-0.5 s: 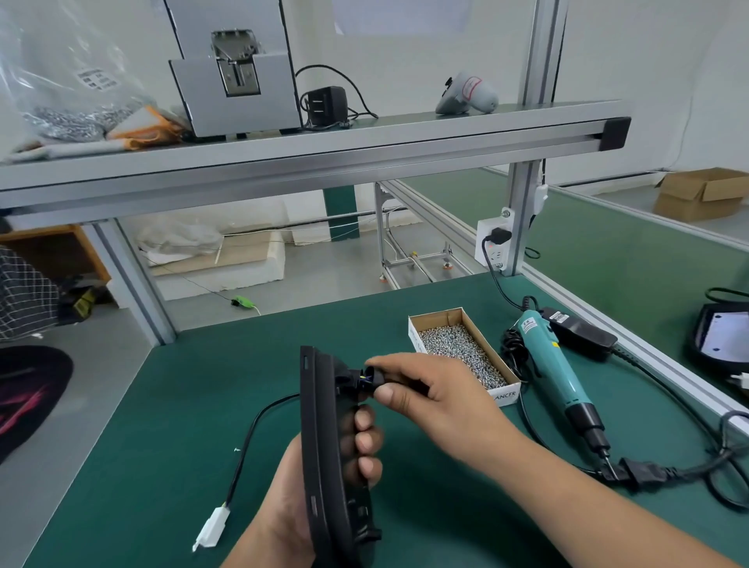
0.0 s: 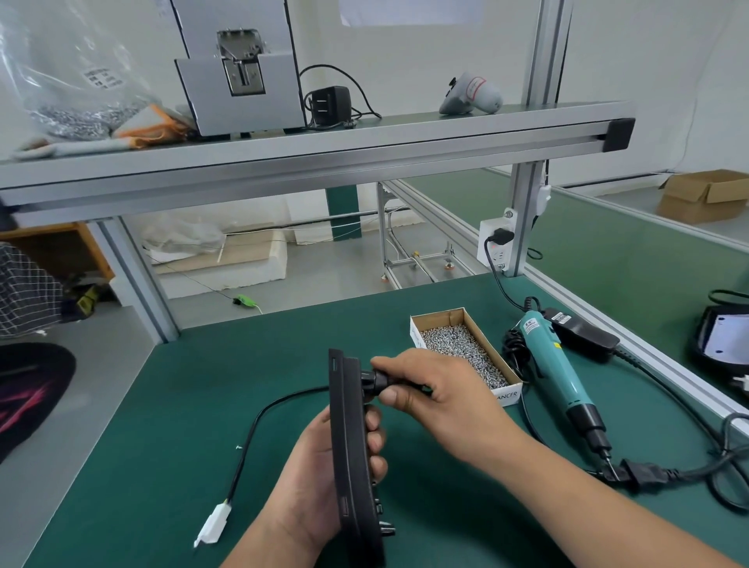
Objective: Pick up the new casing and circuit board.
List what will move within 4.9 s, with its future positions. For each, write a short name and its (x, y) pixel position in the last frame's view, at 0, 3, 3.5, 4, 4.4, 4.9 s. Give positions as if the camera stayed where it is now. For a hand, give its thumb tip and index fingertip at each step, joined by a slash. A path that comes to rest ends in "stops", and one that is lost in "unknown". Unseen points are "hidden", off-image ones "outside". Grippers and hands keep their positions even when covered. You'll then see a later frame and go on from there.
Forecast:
black casing with LED circuit board and cable: (353, 463) (348, 457) (357, 458) (357, 455) (396, 455) (400, 462)
right hand: (382, 387)/(371, 370) (385, 377)/(363, 359) (380, 386)/(378, 380) (377, 384)/(360, 366) (416, 394)/(393, 397) (393, 373)/(393, 385)

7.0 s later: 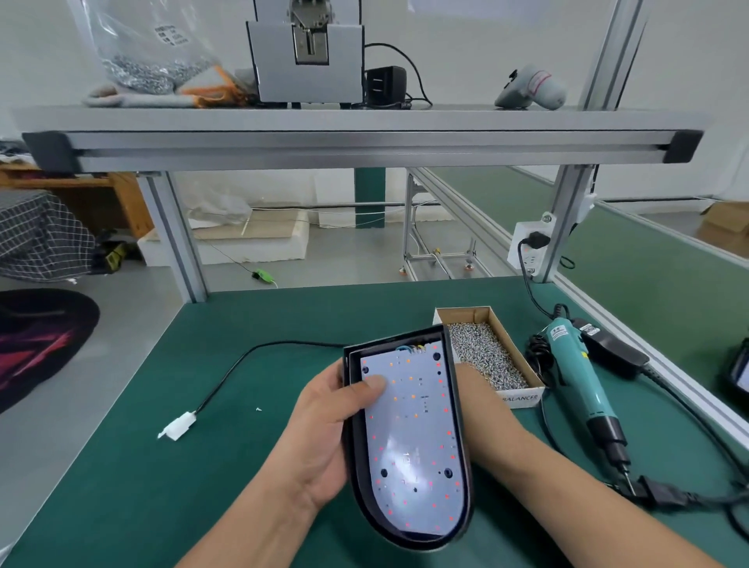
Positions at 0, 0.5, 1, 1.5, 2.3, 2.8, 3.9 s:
black casing with LED circuit board and cable: (410, 437) (398, 448) (408, 450) (408, 449) (397, 453) stops
teal electric screwdriver: (582, 381) (582, 381) (582, 381) (582, 381) (582, 381) hidden (612, 354)
left hand: (384, 382)/(392, 365) (369, 404)/(375, 382) (334, 365)/(328, 393) (269, 410)/(267, 407) (243, 397)/(260, 396) (266, 405)/(273, 403) (268, 408)/(263, 400)
right hand: (430, 382)/(425, 397) (443, 358)/(416, 339) (427, 373)/(410, 362) (425, 373)/(409, 362) (436, 340)/(424, 346) (501, 305)/(485, 297) (597, 358)/(593, 360)

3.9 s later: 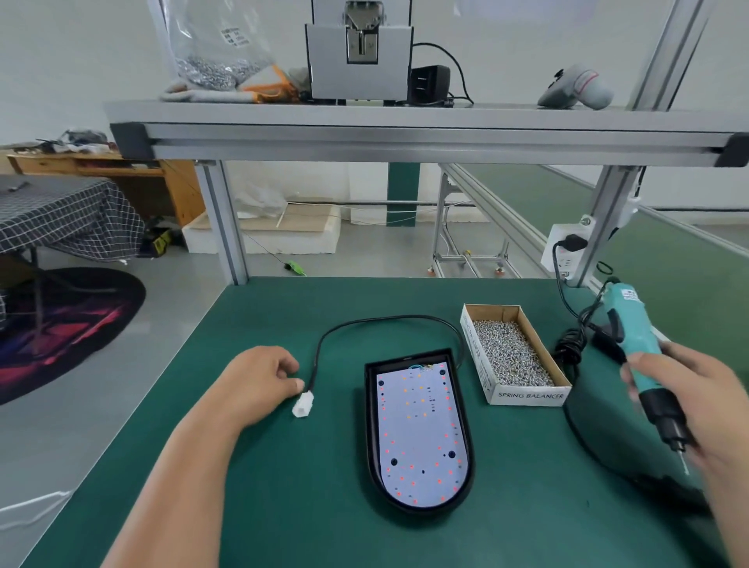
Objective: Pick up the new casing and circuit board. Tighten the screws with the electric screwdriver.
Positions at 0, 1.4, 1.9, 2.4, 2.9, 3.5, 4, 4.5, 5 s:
teal electric screwdriver: (645, 357) (539, 307) (552, 324) (549, 325) (550, 325) (542, 326) (538, 331) (544, 331) (547, 331)
left hand: (301, 384)/(296, 376) (421, 402)/(433, 399) (426, 408)/(440, 399) (428, 409)/(439, 399) (430, 409)/(443, 399) (432, 408)/(443, 395) (420, 397)/(435, 384) (415, 414)/(432, 394) (436, 414)/(439, 411)
right hand: (629, 361)/(624, 363) (565, 259)/(530, 283) (578, 283)/(538, 302) (572, 286)/(535, 304) (572, 286)/(534, 305) (558, 284)/(525, 305) (559, 290)/(524, 310) (567, 290)/(530, 310) (573, 291)/(534, 308)

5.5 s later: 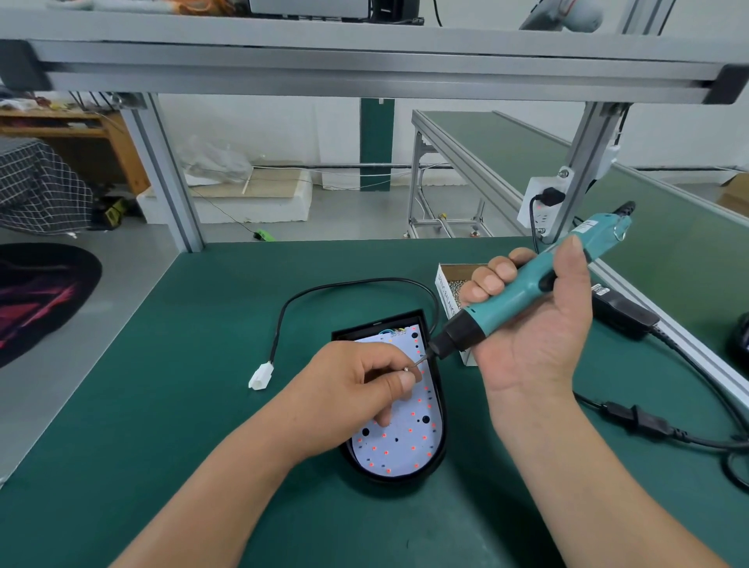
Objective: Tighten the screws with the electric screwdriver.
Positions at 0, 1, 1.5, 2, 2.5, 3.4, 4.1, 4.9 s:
teal electric screwdriver: (529, 283) (523, 285) (522, 283) (523, 281) (523, 289) (463, 299) (438, 302) (577, 280)
small silver screw: (407, 370) (409, 375) (408, 376) (413, 375) (411, 373) (407, 427) (400, 435) (399, 445)
left hand: (403, 376)/(409, 388) (404, 381)/(405, 397) (406, 381)/(411, 396) (408, 377)/(409, 393) (386, 383)/(416, 353) (402, 392)/(405, 349) (397, 388)/(396, 381) (398, 360)/(389, 342)
right hand: (558, 240)/(513, 261) (546, 241)/(504, 264) (543, 240)/(503, 263) (540, 240)/(502, 264) (546, 241)/(508, 267) (453, 265)/(436, 293) (399, 313)/(404, 337) (622, 229)/(567, 252)

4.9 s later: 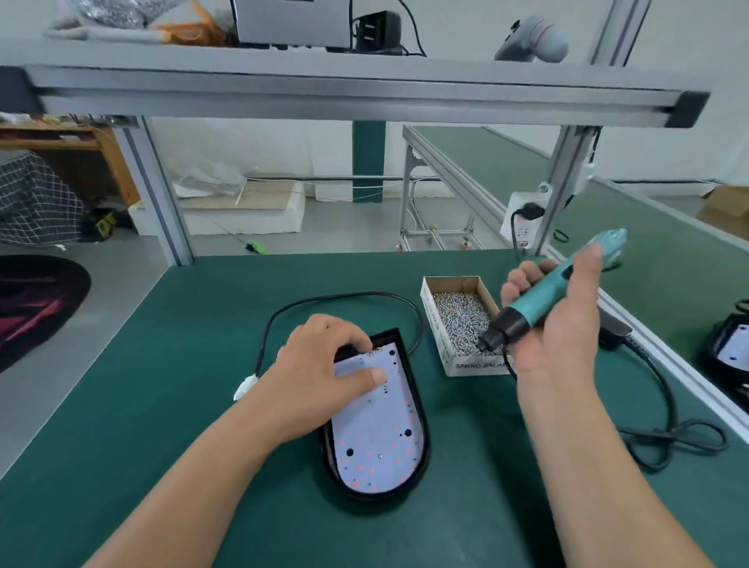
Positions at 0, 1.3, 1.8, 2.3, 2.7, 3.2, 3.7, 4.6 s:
teal electric screwdriver: (550, 293) (600, 302) (556, 292) (498, 280) (514, 301) (510, 303) (497, 310) (495, 313)
small silver screw: hidden hidden hidden (381, 371) (388, 384) (391, 387) (384, 382) (385, 383)
left hand: (380, 371)/(372, 354) (469, 318)/(465, 321) (360, 333)/(367, 318) (379, 383)/(387, 373) (387, 398)/(395, 384) (391, 402)/(397, 386) (389, 390)/(386, 370) (385, 388)/(388, 372)
right hand: (589, 245)/(541, 266) (640, 271)/(597, 280) (580, 243)/(551, 266) (501, 229)/(489, 247) (520, 253)/(505, 270) (510, 256)/(497, 272) (500, 260)/(485, 280) (497, 265)/(483, 284)

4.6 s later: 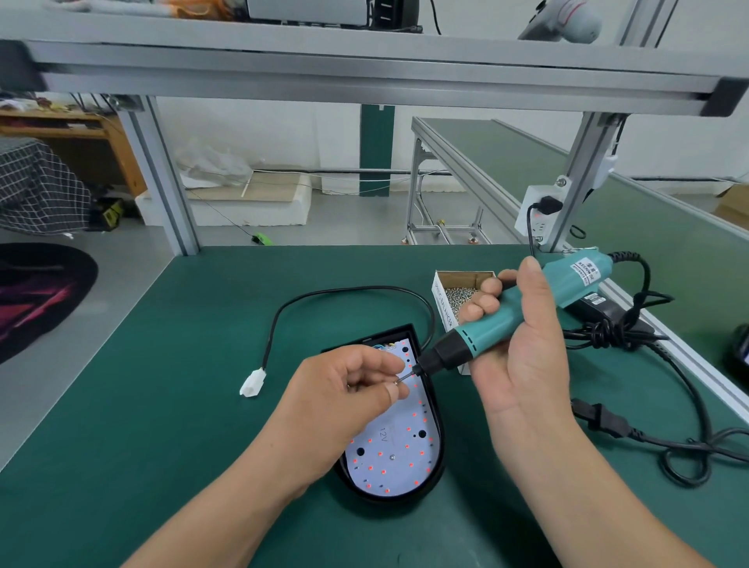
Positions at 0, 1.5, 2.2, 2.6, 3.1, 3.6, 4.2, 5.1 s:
black casing with LED circuit board and cable: (387, 417) (388, 415) (404, 432) (404, 432) (406, 432) (404, 431) (396, 435) (396, 435)
teal electric screwdriver: (515, 310) (539, 302) (524, 298) (514, 294) (472, 275) (474, 285) (495, 299) (501, 297)
small silver screw: (398, 382) (418, 357) (416, 373) (415, 373) (408, 378) hidden hidden hidden
left hand: (397, 387)/(401, 370) (375, 351)/(350, 344) (378, 371)/(333, 364) (379, 370)/(334, 363) (378, 369)/(339, 363) (379, 369)/(338, 363) (301, 355)/(320, 334) (367, 351)/(373, 342)
right hand: (518, 260)/(502, 280) (549, 255)/(530, 275) (512, 256)/(506, 278) (496, 256)/(494, 276) (428, 256)/(437, 277) (433, 272)/(428, 270) (513, 249)/(483, 263) (522, 245)/(492, 261)

